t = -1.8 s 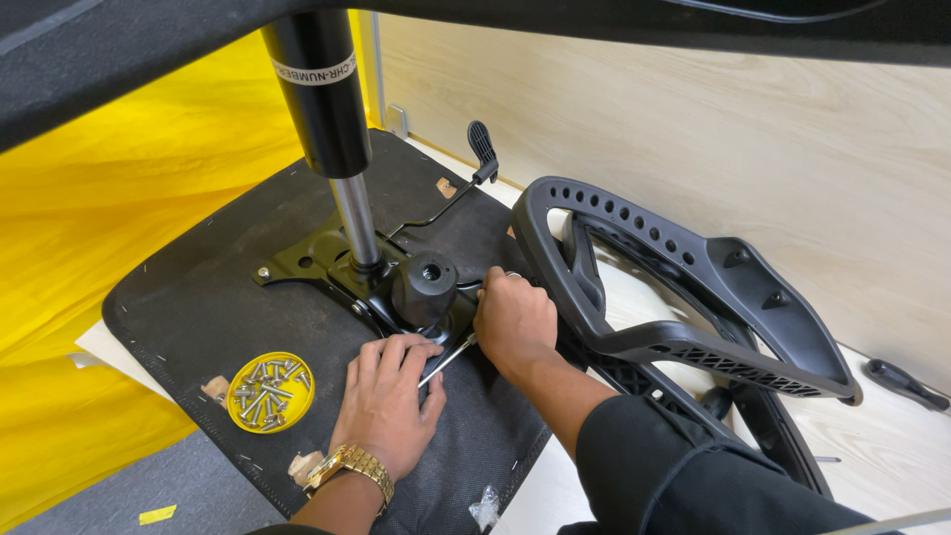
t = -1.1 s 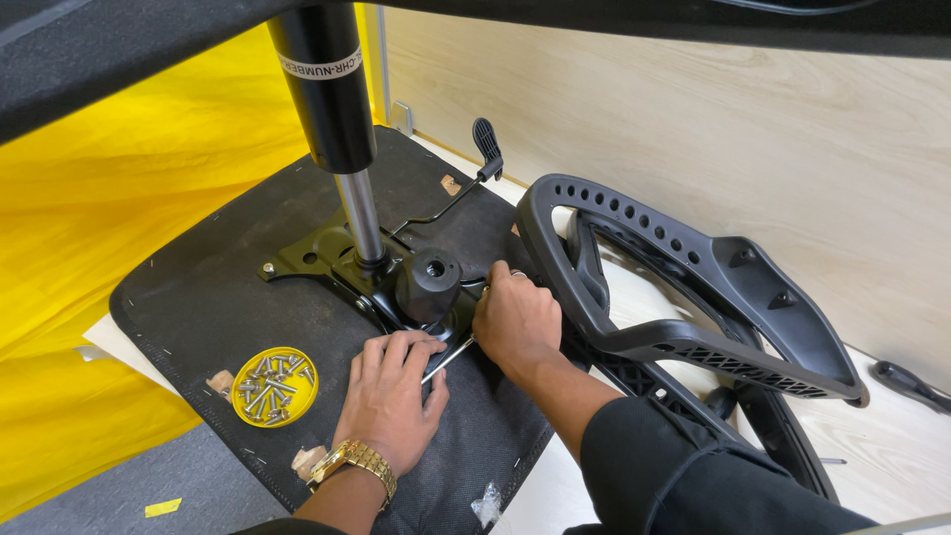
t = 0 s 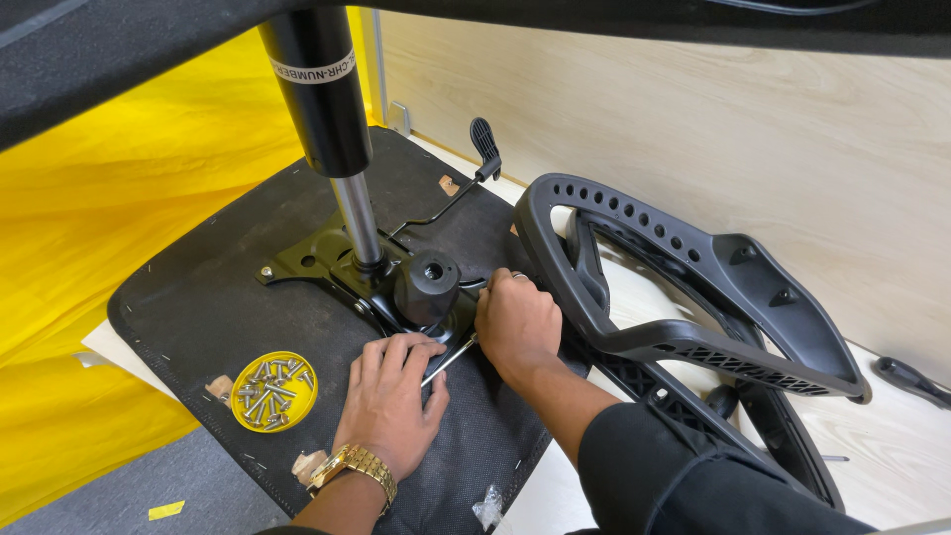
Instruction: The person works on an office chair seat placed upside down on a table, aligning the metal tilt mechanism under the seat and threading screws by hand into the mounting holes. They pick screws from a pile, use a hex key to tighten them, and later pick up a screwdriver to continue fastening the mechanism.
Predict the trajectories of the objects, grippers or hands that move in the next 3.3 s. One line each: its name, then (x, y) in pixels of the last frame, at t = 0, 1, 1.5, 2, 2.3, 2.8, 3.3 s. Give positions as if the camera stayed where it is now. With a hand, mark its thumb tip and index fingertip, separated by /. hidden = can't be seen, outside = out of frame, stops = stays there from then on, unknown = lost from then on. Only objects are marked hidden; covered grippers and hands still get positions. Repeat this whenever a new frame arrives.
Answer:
black-handled screwdriver: (470, 342) (470, 342) (470, 342) (482, 372) (471, 365) (484, 359) (519, 325)
left hand: (443, 379)/(438, 345) (441, 401)/(435, 354) (418, 432)/(391, 380) (425, 437)/(403, 403) (429, 460)/(424, 451) (421, 456)/(416, 442) (409, 418)/(401, 382)
right hand: (481, 291)/(496, 294) (470, 338)/(507, 290) (481, 364)/(503, 306) (476, 363)/(498, 307) (459, 357)/(478, 319) (500, 321)/(583, 255) (515, 294)/(629, 203)

